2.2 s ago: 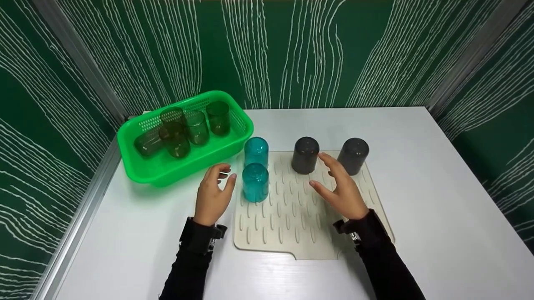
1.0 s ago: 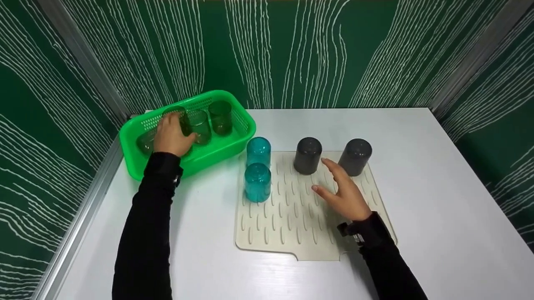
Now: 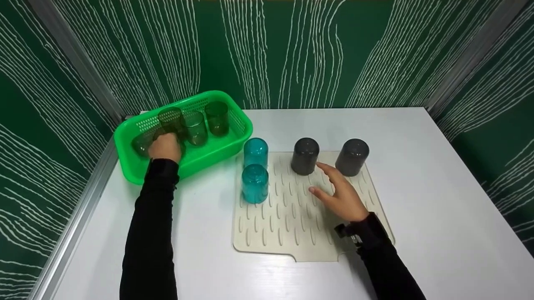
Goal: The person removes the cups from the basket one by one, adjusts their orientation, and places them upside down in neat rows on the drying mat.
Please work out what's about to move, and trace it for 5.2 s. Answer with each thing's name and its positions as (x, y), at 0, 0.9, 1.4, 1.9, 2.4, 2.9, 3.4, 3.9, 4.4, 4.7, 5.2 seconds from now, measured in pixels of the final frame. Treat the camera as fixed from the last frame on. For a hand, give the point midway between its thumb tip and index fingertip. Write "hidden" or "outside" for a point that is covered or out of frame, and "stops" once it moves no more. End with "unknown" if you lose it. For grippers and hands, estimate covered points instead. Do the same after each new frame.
amber translucent cup: (170, 142) (154, 135) (222, 144) (277, 175) (291, 184) (296, 183) (311, 172) (313, 177) (310, 182) stops
left hand: (185, 142) (176, 132) (220, 152) (270, 179) (283, 187) (286, 190) (274, 183) (249, 173) stops
right hand: (325, 175) (323, 175) (321, 175) (318, 179) (316, 182) (321, 180) (334, 167) (327, 167) (323, 171) (320, 173) (319, 174)

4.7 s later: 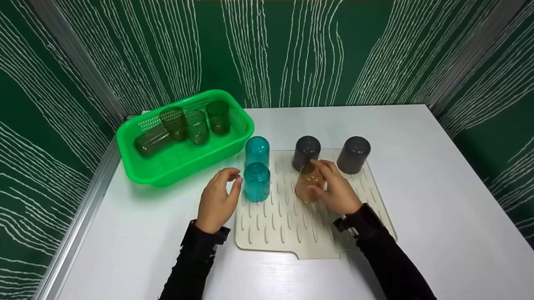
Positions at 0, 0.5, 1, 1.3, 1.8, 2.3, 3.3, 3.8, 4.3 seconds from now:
pink translucent cup: (197, 127) (197, 127) (197, 127) (197, 127) hidden hidden (196, 131) (191, 128) (199, 106)
left hand: (252, 173) (252, 173) (251, 173) (247, 165) (227, 120) (216, 114) (210, 136) (205, 129) (211, 115)
right hand: (321, 172) (320, 172) (326, 170) (334, 168) stops

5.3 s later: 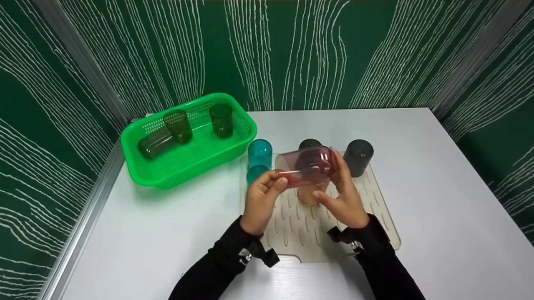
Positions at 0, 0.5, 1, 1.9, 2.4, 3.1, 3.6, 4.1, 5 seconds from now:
pink translucent cup: (305, 167) (317, 178) (317, 177) (355, 170) (360, 179) (364, 185) stops
left hand: (298, 176) (311, 188) (309, 187) (248, 166) (243, 165) (246, 167) (246, 167) (246, 167) (245, 160)
right hand: (331, 169) (336, 170) (334, 170) (371, 164) (373, 171) (376, 175) (378, 174) (381, 166) (354, 167)

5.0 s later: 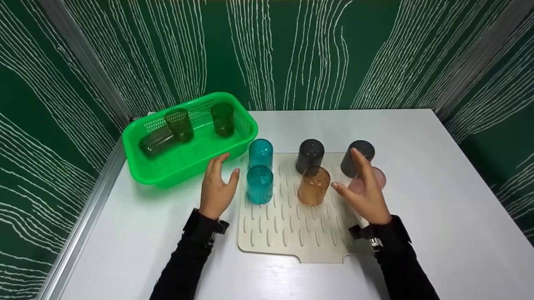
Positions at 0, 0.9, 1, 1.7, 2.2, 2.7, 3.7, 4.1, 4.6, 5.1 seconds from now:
amber translucent cup: (179, 125) (179, 125) (179, 125) (179, 125) (179, 125) (179, 125) (179, 122) (184, 122) (183, 134) (184, 135)
left hand: (245, 159) (237, 115) (236, 114) (235, 120) (233, 134) (235, 130) (202, 127) (198, 130) (196, 130) (199, 136)

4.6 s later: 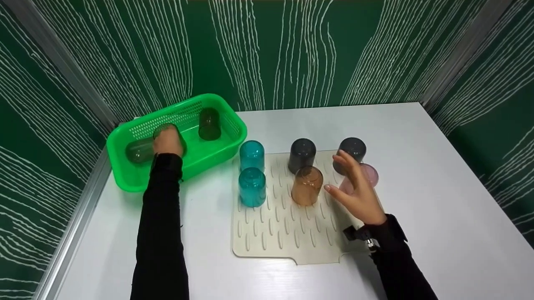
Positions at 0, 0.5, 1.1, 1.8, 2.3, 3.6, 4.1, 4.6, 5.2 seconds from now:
amber translucent cup: (170, 139) (171, 140) (190, 113) (280, 167) (301, 192) (259, 217) (256, 223) stops
left hand: (185, 134) (187, 140) (203, 121) (270, 173) (286, 194) (245, 179) stops
right hand: (344, 168) (343, 169) (341, 169) (328, 178) (319, 187) (267, 207) (264, 215) (263, 215) (266, 211)

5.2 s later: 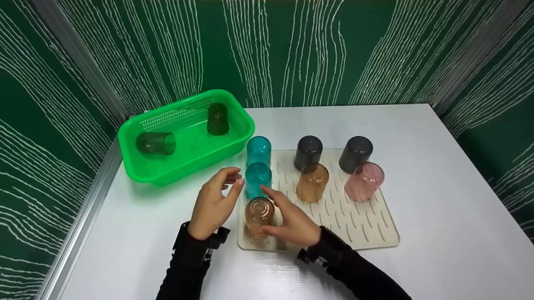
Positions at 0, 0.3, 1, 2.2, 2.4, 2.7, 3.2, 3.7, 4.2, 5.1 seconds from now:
left hand: (253, 174) (254, 173) (244, 144) (181, 128) (181, 126) (182, 127) (178, 137) (179, 136) (176, 143) (178, 141)
right hand: (272, 205) (286, 196) (298, 190) stops

